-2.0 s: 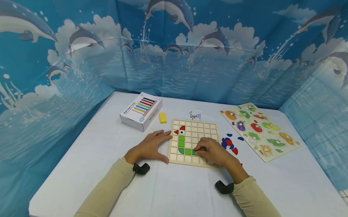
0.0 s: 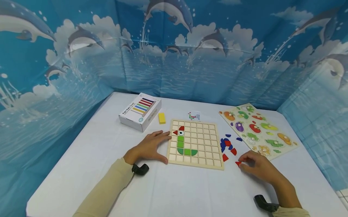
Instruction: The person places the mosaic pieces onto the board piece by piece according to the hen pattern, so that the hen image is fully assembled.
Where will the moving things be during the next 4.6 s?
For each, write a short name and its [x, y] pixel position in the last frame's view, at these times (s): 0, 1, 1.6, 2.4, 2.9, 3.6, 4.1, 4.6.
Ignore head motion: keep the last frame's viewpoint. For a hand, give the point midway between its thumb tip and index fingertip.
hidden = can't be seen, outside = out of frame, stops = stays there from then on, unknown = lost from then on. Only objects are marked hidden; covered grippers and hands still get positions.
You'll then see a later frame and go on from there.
red triangle mosaic piece: [238, 163] [239, 161] [238, 160] [218, 153] [197, 153] [188, 159] stops
right hand: [244, 164] [244, 163] [244, 162] [224, 155] [203, 154] [194, 159] stops

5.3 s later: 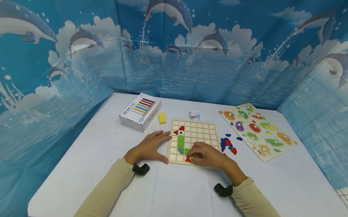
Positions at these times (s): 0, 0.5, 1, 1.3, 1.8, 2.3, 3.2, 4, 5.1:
red quarter-circle mosaic piece: [234, 151] [234, 151] [234, 151] [234, 151] [234, 151] [235, 153] [233, 153] [233, 152] [208, 146]
right hand: [193, 160] [193, 160] [193, 159] [202, 154] [240, 152] [241, 154] [239, 155] [239, 155] [215, 148]

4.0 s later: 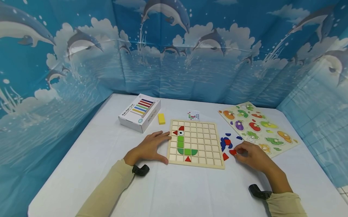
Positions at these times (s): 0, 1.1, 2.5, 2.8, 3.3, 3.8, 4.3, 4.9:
red quarter-circle mosaic piece: [233, 152] [207, 145] [188, 145] stops
right hand: [239, 154] [215, 148] [194, 146] [194, 146] [195, 146] [195, 145] [215, 139] [236, 142]

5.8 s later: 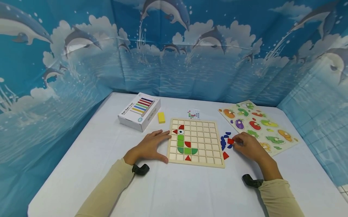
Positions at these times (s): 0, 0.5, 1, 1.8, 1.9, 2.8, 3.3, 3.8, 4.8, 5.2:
red square mosaic piece: [231, 142] [229, 140] [219, 139] [195, 144] stops
right hand: [238, 143] [237, 142] [226, 140] [202, 145] [202, 145] [202, 146] [202, 145] [202, 145] [219, 145] [231, 154]

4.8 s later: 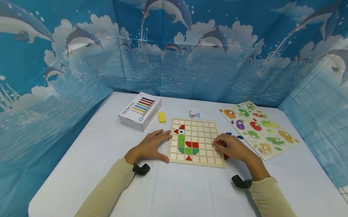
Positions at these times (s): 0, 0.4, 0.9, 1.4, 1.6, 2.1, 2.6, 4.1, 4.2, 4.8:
red quarter-circle mosaic piece: [226, 157] [226, 156] [229, 153] [230, 152] [229, 152] [227, 153] [227, 153] [228, 152] [226, 151] [214, 144]
right hand: [220, 146] [232, 154] [234, 153] [234, 152] [235, 152] [233, 154] [232, 154] [233, 155] [231, 154] [218, 147]

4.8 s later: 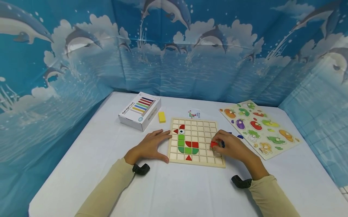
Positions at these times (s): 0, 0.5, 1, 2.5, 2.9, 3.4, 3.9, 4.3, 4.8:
red quarter-circle mosaic piece: [214, 144] [204, 145] stops
right hand: [218, 147] [208, 145] [207, 146] [222, 135] [243, 135] [245, 138] stops

